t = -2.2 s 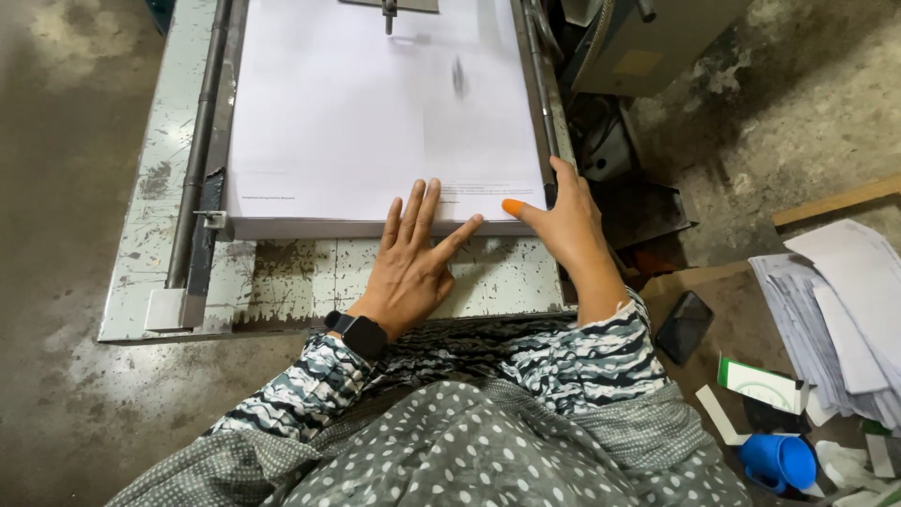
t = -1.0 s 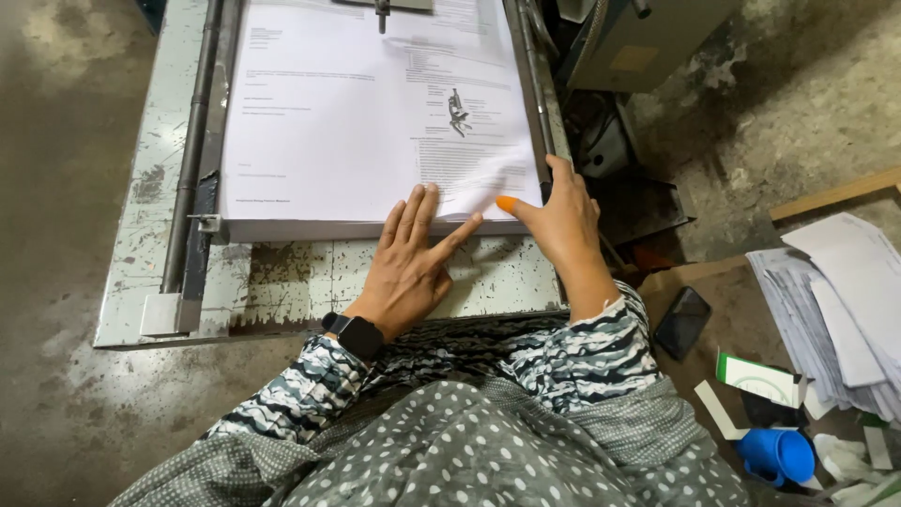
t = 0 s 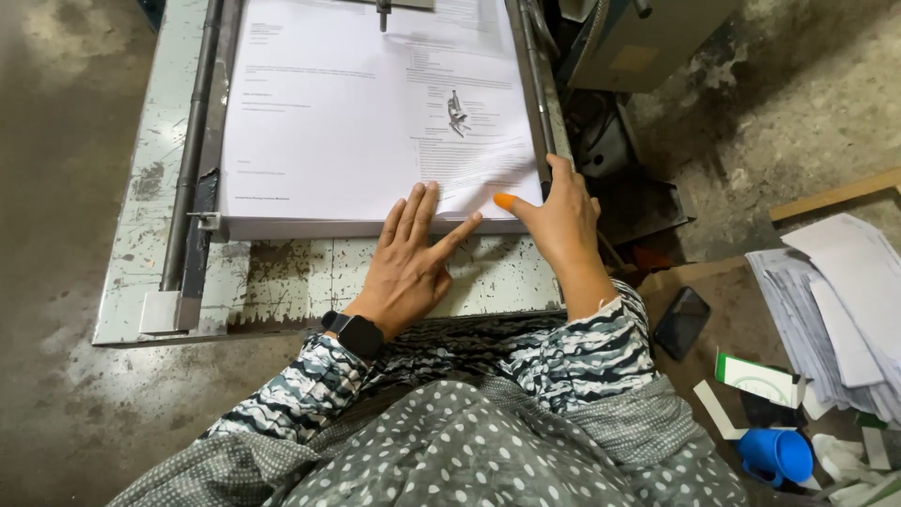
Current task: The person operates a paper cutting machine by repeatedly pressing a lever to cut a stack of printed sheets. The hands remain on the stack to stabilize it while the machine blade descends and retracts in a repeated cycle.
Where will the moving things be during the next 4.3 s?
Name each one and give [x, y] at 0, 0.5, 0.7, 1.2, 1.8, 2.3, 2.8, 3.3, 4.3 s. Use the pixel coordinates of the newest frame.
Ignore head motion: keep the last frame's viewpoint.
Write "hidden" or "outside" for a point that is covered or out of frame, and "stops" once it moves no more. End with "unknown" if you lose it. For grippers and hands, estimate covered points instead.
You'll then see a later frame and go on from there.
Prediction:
stack of printed white sheets: [379, 113] [379, 112] [379, 111] [378, 111] [379, 111] [378, 101] [382, 88] stops

